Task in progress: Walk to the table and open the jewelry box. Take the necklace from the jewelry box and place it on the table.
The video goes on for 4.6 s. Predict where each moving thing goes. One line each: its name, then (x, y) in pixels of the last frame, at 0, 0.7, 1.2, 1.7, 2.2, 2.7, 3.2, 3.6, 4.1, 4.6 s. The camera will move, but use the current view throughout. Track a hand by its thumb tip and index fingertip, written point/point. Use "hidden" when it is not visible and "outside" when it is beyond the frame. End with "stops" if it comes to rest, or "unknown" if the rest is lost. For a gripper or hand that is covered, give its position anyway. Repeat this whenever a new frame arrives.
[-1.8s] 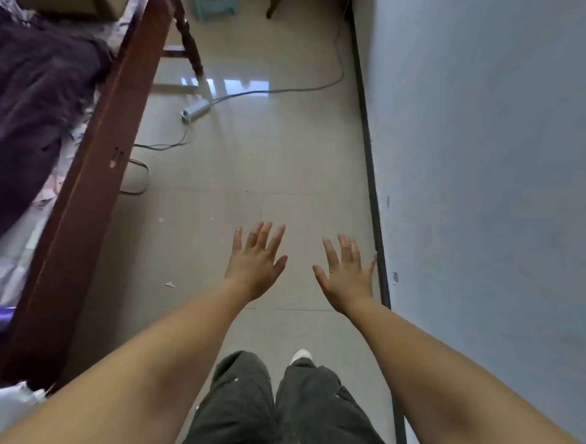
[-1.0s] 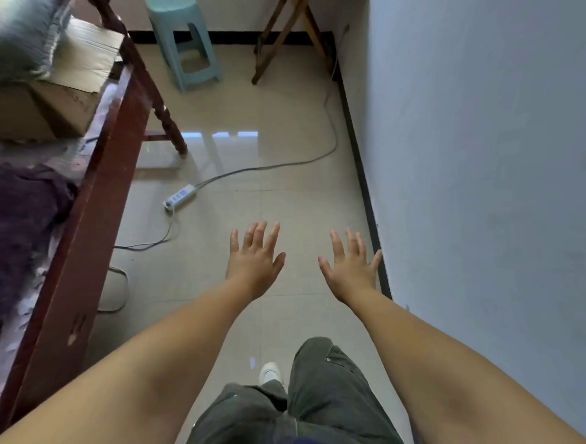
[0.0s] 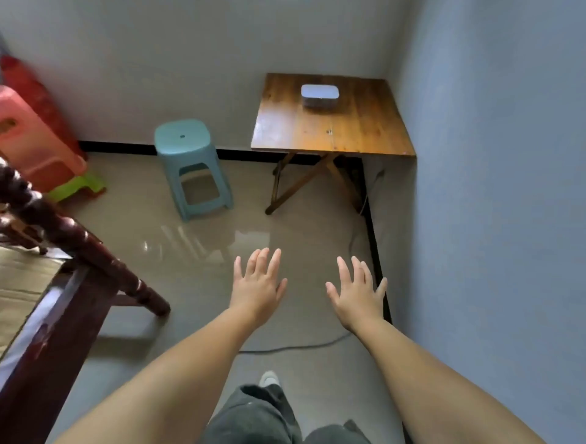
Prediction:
clear jewelry box with white lid: (320, 95) (320, 95) (320, 95) (322, 91) (325, 80) (323, 86) (323, 80) stops
left hand: (283, 271)/(274, 243) (302, 124)/(295, 110) (308, 99)/(301, 89) (310, 87)/(306, 88) (308, 74)/(308, 71) (306, 80)/(310, 80) (305, 86)/(307, 87) (305, 91)/(305, 90) (304, 90)/(304, 90) (307, 84)/(308, 76)
right hand: (330, 278)/(341, 254) (343, 131)/(349, 123) (339, 100)/(345, 98) (337, 93)/(340, 96) (341, 76)/(344, 74) (341, 82)/(339, 83) (318, 80)/(316, 83) (309, 94)/(308, 96) (313, 93)/(310, 97) (311, 75)/(309, 76)

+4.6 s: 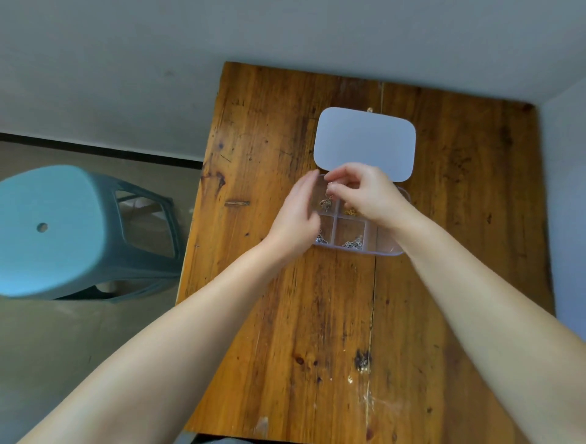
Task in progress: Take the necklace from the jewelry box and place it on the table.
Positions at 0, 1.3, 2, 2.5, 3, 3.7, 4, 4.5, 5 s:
silver necklace with small pale pendant: (326, 200) (315, 321) stops
gold necklace with red flower pendant: hidden hidden (352, 207) (383, 210) (358, 317) (351, 321) stops
left hand: (315, 210)/(322, 174) (316, 275)/(320, 272) (325, 231)/(320, 230) (378, 222)/(378, 228) (352, 279)/(357, 296) (367, 266)/(367, 257) (373, 243)/(370, 242) (371, 246)/(366, 247) (370, 245)/(364, 246)
right hand: (329, 185)/(323, 179) (310, 356)/(317, 372) (356, 195)/(362, 191) (380, 206)/(374, 205) (354, 353)/(357, 347) (407, 268)/(398, 263) (404, 202)/(396, 203) (397, 217)/(391, 210) (395, 212)/(389, 204)

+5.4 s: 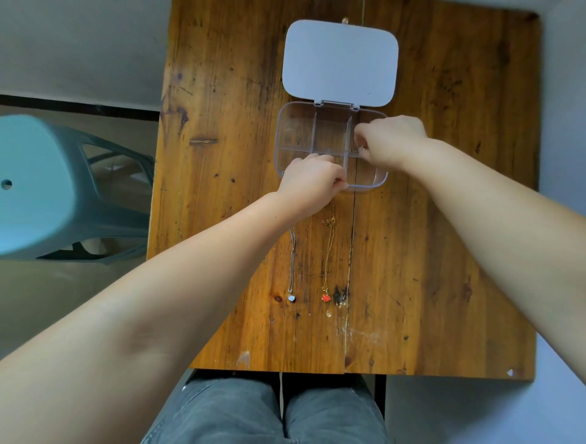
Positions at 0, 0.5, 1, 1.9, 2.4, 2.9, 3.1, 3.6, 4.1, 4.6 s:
thin necklace with white flower pendant: (357, 149) (406, 150) (392, 256) (375, 266) stops
silver link chain with round pale blue pendant: (290, 172) (290, 172) (290, 172) (290, 172) (284, 177) (309, 165) (358, 176) (429, 264) (418, 289) (423, 285)
left hand: (345, 178)/(341, 180) (396, 169)/(393, 175) (408, 200)/(392, 216) (292, 170)/(285, 155) (281, 178)/(279, 160) (307, 178)/(316, 151) (346, 177)/(359, 180) (415, 223)/(405, 227) (417, 245)/(421, 246) (318, 189)/(314, 177)
right hand: (362, 145)/(362, 139) (409, 136)/(403, 138) (382, 293)/(378, 291) (377, 180)/(367, 181) (285, 174)/(291, 177) (318, 159)/(305, 154) (380, 168)/(365, 160) (434, 281)/(428, 283) (405, 311)/(402, 318) (355, 161)/(343, 158)

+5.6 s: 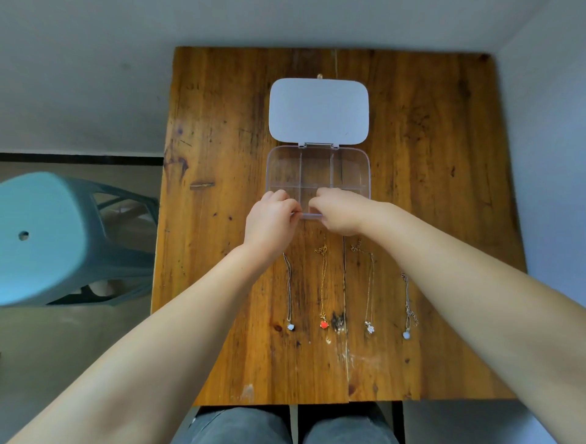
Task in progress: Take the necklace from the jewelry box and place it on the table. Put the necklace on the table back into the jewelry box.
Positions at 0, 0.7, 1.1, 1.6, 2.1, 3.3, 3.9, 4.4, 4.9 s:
silver necklace with small pale pendant: (289, 282) (289, 282) (289, 282) (289, 282) (289, 282) (300, 230) (291, 168) (287, 173) (287, 173)
fine silver necklace with small crystal pendant: hidden (408, 201) (485, 270) (475, 310) (464, 284) stops
left hand: (297, 209)/(297, 208) (399, 192)/(389, 219) (480, 215)/(467, 234) (466, 251)/(465, 252) (286, 275)/(288, 277) (280, 258)/(284, 254) (283, 163)/(280, 164) (321, 280)/(313, 280) (329, 318)/(320, 306)
right hand: (319, 216)/(314, 214) (433, 204)/(426, 199) (479, 310)/(472, 308) (461, 338)/(464, 341) (345, 264)/(338, 265) (311, 188)/(308, 186) (295, 149)/(290, 150) (324, 236)/(317, 234) (322, 254)/(323, 256)

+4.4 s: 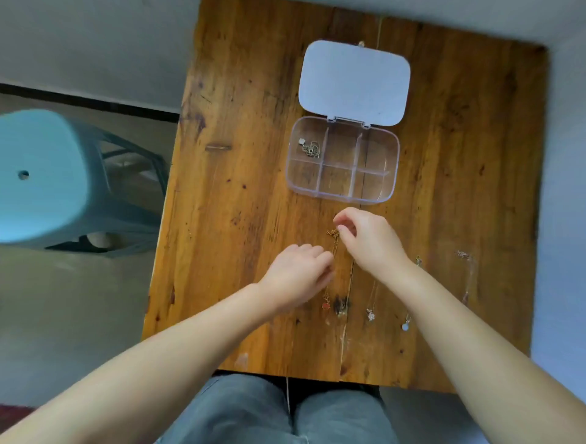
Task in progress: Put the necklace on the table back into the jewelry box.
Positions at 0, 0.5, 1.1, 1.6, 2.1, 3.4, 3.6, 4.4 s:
gold necklace with red flower pendant: (328, 295) (331, 278) (361, 151) (343, 157) stops
silver link chain with round pale blue pendant: (407, 319) (407, 319) (407, 319) (407, 319) (407, 319) (336, 168) (316, 182) (312, 187)
fine silver necklace with small crystal pendant: (469, 275) (469, 275) (469, 275) (469, 275) (469, 275) hidden hidden (459, 298)
left hand: (333, 268)/(324, 266) (332, 305)/(324, 292) (344, 154)/(340, 152) (338, 152)/(329, 150) (405, 296)/(400, 295) (308, 172)/(307, 175) (303, 173)/(298, 175) (449, 337)/(453, 319)
right hand: (341, 224)/(334, 220) (336, 241)/(336, 243) (377, 128)/(380, 126) (349, 146)/(344, 144) (415, 248)/(412, 243) (355, 139)/(351, 140) (323, 159)/(319, 163) (467, 270)/(466, 258)

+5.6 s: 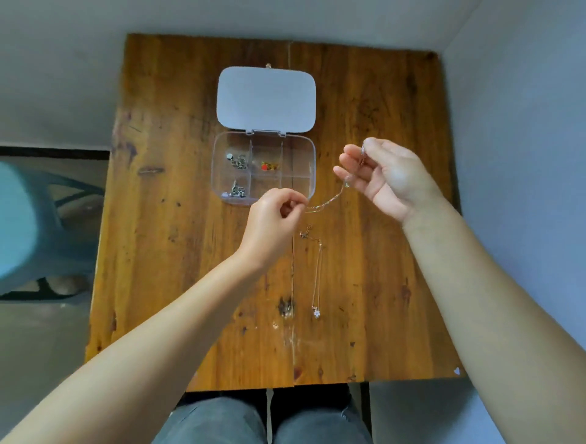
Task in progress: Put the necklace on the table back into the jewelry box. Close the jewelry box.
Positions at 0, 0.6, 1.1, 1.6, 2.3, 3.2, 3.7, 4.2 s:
clear jewelry box with white lid: (266, 134) (266, 134) (266, 134) (266, 134) (266, 134) (266, 134) (261, 126) (262, 162)
thin necklace with white flower pendant: (318, 272) (318, 272) (318, 272) (309, 265) (396, 248) (413, 310) (413, 310) hidden
fine silver necklace with small crystal pendant: (333, 198) (261, 180) (262, 181) (262, 181) (262, 181) (262, 181) (262, 181) hidden
left hand: (300, 205)/(307, 204) (249, 179)/(253, 182) (298, 229)/(303, 211) (300, 227)/(299, 225) (400, 193)/(405, 196) (216, 104)/(213, 93) (191, 76)/(214, 92) (216, 131)/(212, 124)
right hand: (365, 142)/(360, 143) (268, 162)/(265, 162) (319, 288)/(322, 283) (311, 299)/(313, 296) (408, 290)/(408, 290) (357, 126)/(349, 127) (308, 109)/(309, 102) (309, 153)/(306, 138)

